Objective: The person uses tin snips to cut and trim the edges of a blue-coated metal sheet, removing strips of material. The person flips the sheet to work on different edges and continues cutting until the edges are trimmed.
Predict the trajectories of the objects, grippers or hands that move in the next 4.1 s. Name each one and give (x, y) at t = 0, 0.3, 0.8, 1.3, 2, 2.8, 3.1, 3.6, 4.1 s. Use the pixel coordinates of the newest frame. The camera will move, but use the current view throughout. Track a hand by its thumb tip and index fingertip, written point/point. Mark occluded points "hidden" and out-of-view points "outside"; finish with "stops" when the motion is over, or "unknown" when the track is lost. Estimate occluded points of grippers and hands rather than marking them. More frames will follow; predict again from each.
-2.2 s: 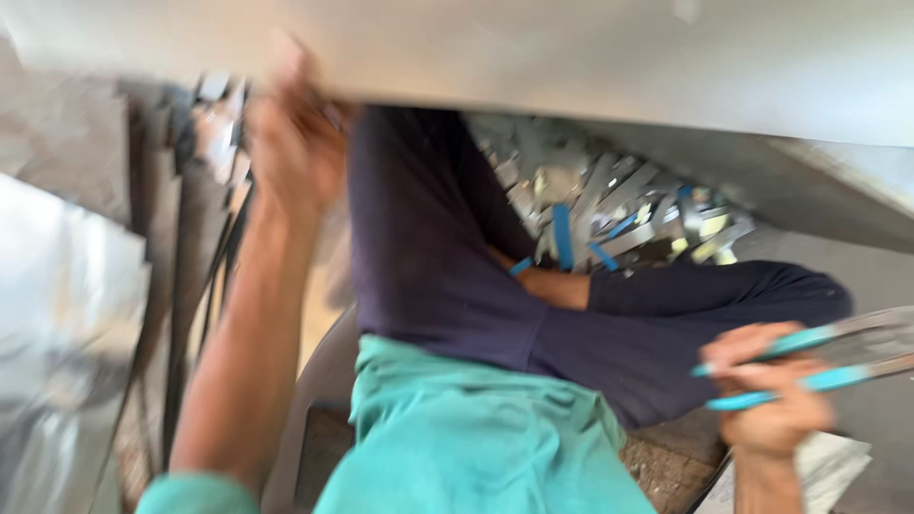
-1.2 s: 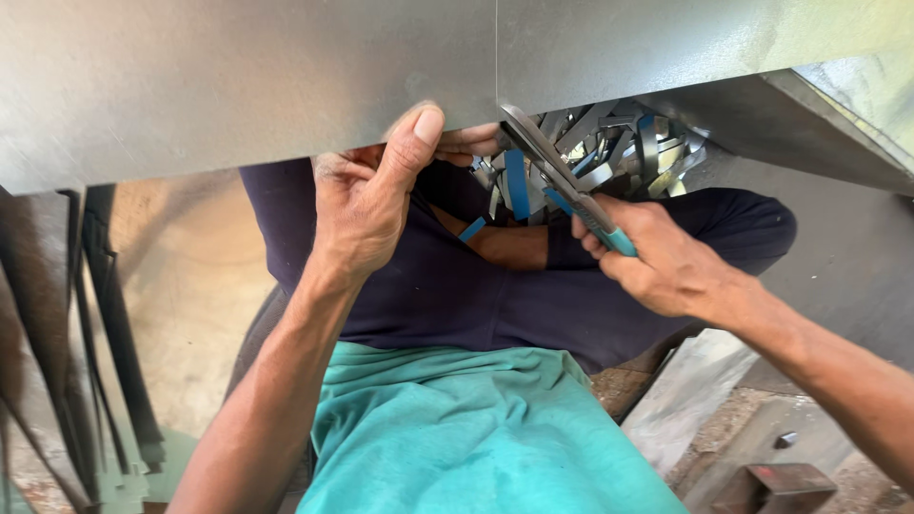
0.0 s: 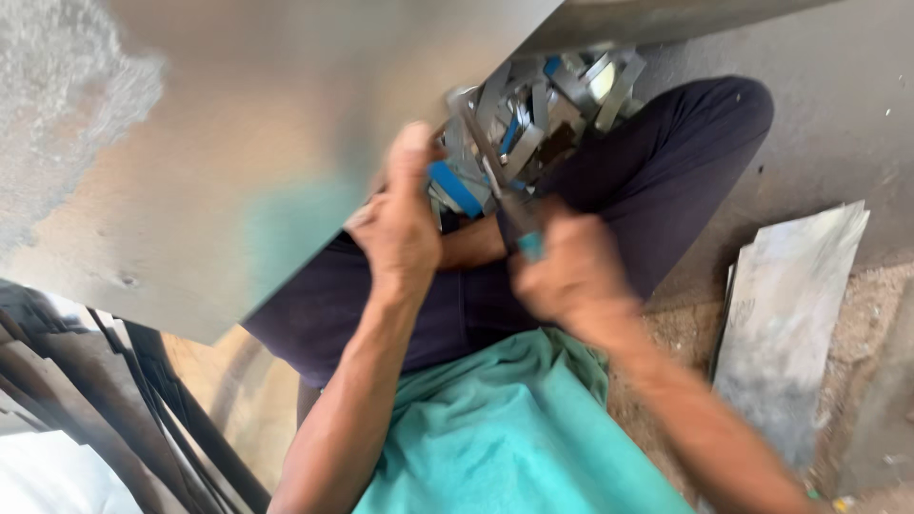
large metal sheet: (214, 128) (179, 125) (161, 71) (169, 86) (283, 80) (326, 112) (335, 137) (356, 122) (347, 119)
teal-handled tin snips: (497, 178) (545, 277) (602, 368) stops
small metal marking gauge: hidden hidden hidden hidden hidden (600, 121) (591, 144) (609, 126) (627, 107)
left hand: (427, 135)/(431, 121) (411, 106)/(404, 98) (366, 222)/(328, 188) (69, 281)/(76, 299) (424, 221)/(408, 212) (474, 172)/(486, 197) (484, 173)/(496, 201) (494, 174)/(485, 149) (493, 181)/(495, 197)
right hand: (524, 270)/(546, 266) (607, 314)/(617, 311) (549, 148)/(548, 124) (493, 138)/(490, 154) (539, 150)/(532, 119) (607, 130)/(611, 115) (607, 150)/(592, 143) (597, 254)/(572, 239) (642, 142)/(623, 135)

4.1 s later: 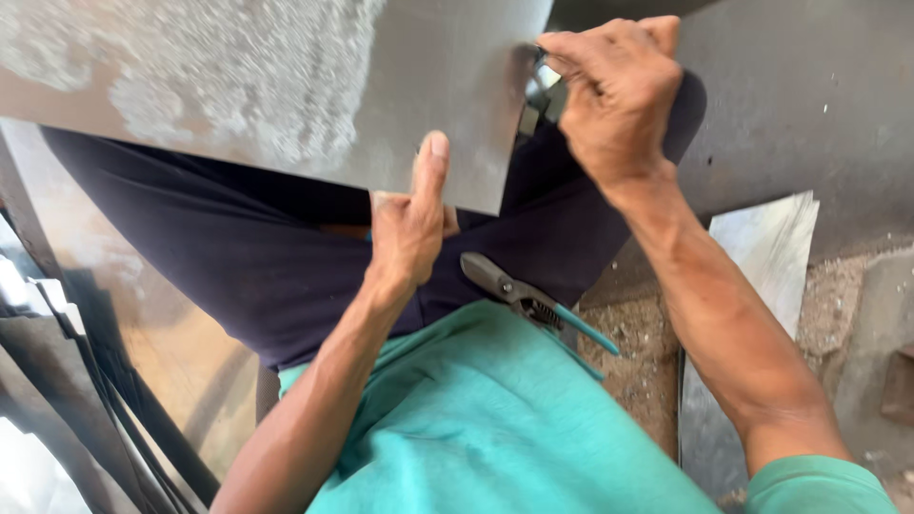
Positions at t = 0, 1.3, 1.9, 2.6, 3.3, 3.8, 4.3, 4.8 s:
large metal sheet: (278, 83) (447, 43) (537, 39) (303, 121) (246, 57) (242, 78) (256, 58) (190, 90)
teal-handled tin snips: (533, 304) (639, 275) (600, 205) (493, 274) (426, 249) (389, 231) (377, 232) (319, 201)
small metal marking gauge: (537, 54) (582, 200) hidden hidden hidden hidden hidden hidden
left hand: (437, 150)/(447, 173) (543, 116)/(539, 112) (597, 128)/(590, 127) (162, 173)/(166, 193) (257, 215)/(268, 206) (263, 225)/(276, 219) (283, 226)/(301, 235) (257, 240)/(264, 246)
right hand: (560, 90)/(542, 85) (600, 321)/(586, 309) (570, 288)/(549, 267) (548, 312)/(528, 303) (463, 302)/(433, 270) (454, 289)/(432, 271) (430, 268)/(409, 255) (415, 246)/(409, 245)

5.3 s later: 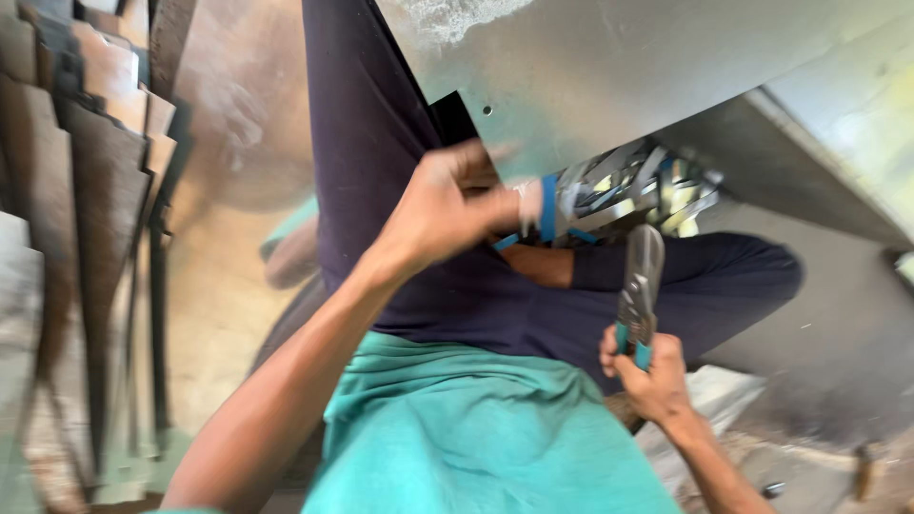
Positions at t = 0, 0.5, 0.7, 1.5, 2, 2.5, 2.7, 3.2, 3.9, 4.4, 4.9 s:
large metal sheet: (600, 64) (666, 55) (632, 53) (593, 39) (692, 90) (687, 98) (659, 91) (575, 61) (536, 28) outside outside
teal-handled tin snips: (637, 303) (607, 200) (599, 185) (638, 253) (625, 250) (621, 257) (635, 251) (576, 220) (572, 259) (557, 330) (573, 368)
left hand: (538, 185)/(526, 166) (496, 150)/(510, 129) (476, 152)/(493, 129) (631, 155)/(609, 163) (700, 182)/(687, 179) (709, 191)/(692, 187) (691, 184)/(675, 185) (541, 150)/(537, 141) (564, 116)/(541, 102) (550, 127)/(539, 85) (704, 257)/(733, 232)
right hand: (612, 342)/(602, 339) (633, 295)/(596, 267) (651, 250)/(622, 223) (615, 304)/(586, 269) (587, 298)/(588, 247) (580, 287)/(577, 278) (588, 285)/(586, 267) (580, 291)/(569, 279) (589, 317)/(591, 321) (584, 394)/(605, 396) (541, 330)/(537, 318)

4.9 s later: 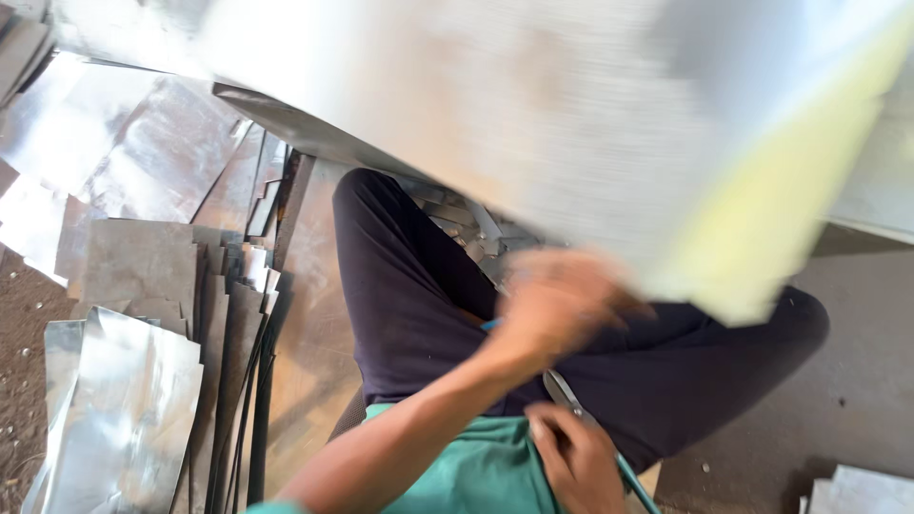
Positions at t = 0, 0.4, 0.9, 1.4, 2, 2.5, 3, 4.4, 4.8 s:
large metal sheet: (586, 121) (842, 84) (774, 89) (568, 132) (510, 178) (510, 178) (535, 187) (619, 251) (632, 253)
left hand: (579, 317)/(594, 296) (592, 136)/(600, 124) outside (560, 282)/(560, 291) (493, 243)/(493, 259) (503, 334)/(514, 309) (645, 320)/(694, 302) (679, 312)/(749, 323) (679, 320)/(744, 324)
right hand: (532, 406)/(530, 398) (590, 237)/(559, 228) (699, 313)/(682, 321) outside (753, 317)/(760, 317) (608, 316)/(607, 293) (619, 321)/(637, 296) (792, 391)/(791, 373) (777, 363)/(787, 363)

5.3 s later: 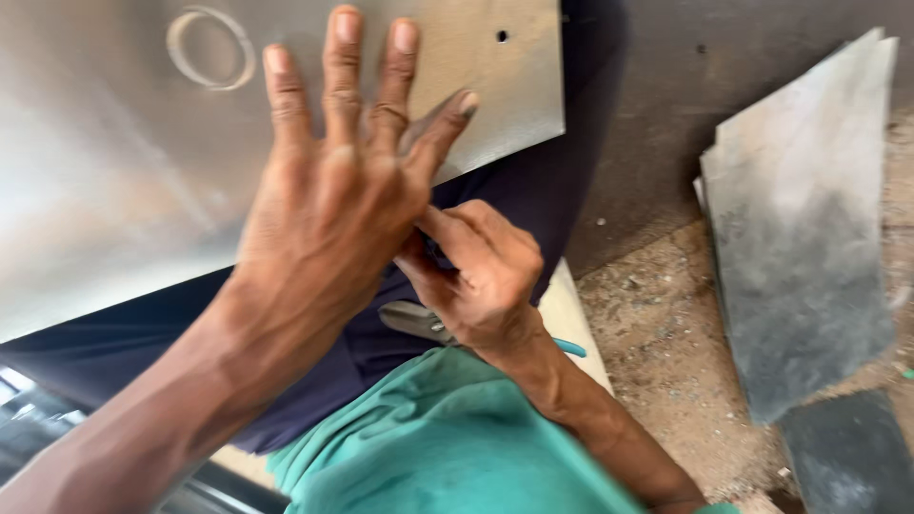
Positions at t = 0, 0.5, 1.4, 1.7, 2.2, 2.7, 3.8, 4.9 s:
large metal sheet: (228, 121) (210, 163) (113, 354) (108, 364) (115, 374) (115, 312) (151, 297) (151, 190)
teal-handled tin snips: (443, 328) (443, 328) (452, 274) (440, 280) (450, 266) (467, 298) (464, 279) (448, 230)
small metal marking gauge: (494, 219) (448, 264) stops
left hand: (409, 179)/(475, 101) (425, 255)/(424, 198) (231, 394)/(255, 348) (227, 406)/(265, 356) (215, 408)/(233, 361) (275, 291)/(301, 272) (305, 303)/(315, 278) (348, 185)/(357, 160)
right hand: (455, 215)/(466, 197) (525, 317)/(537, 271) (494, 405)/(448, 344) (454, 385)/(425, 325) (474, 349)/(474, 330) (426, 416)/(391, 354) (374, 376)/(368, 361) (395, 345)/(367, 294)

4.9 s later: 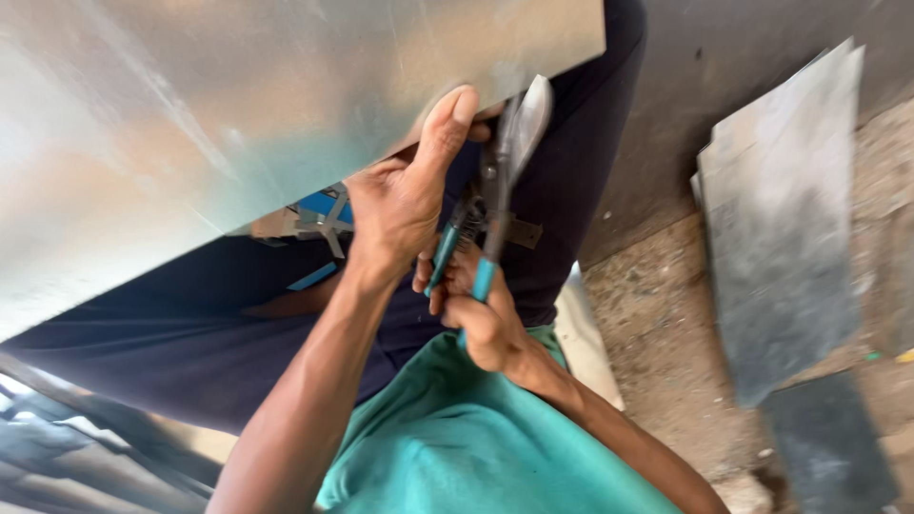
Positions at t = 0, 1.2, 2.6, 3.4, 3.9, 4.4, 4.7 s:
large metal sheet: (257, 107) (153, 209) (239, 125) (97, 162) (189, 101) (164, 106) (115, 144)
teal-handled tin snips: (488, 200) (517, 222) (499, 218) (634, 222) (511, 178) (526, 177) (515, 224)
left hand: (453, 126)/(454, 103) (250, 289)/(231, 254) (275, 256)/(257, 231) (253, 248)/(267, 195) (422, 116)/(450, 100) (423, 79)/(446, 59) (150, 175)/(204, 143)
right hand: (466, 305)/(434, 253) (587, 303)/(528, 253) (561, 276)/(556, 272) (610, 279)/(595, 276) (500, 292)/(482, 262) (525, 274)/(507, 262) (527, 288)/(513, 281)

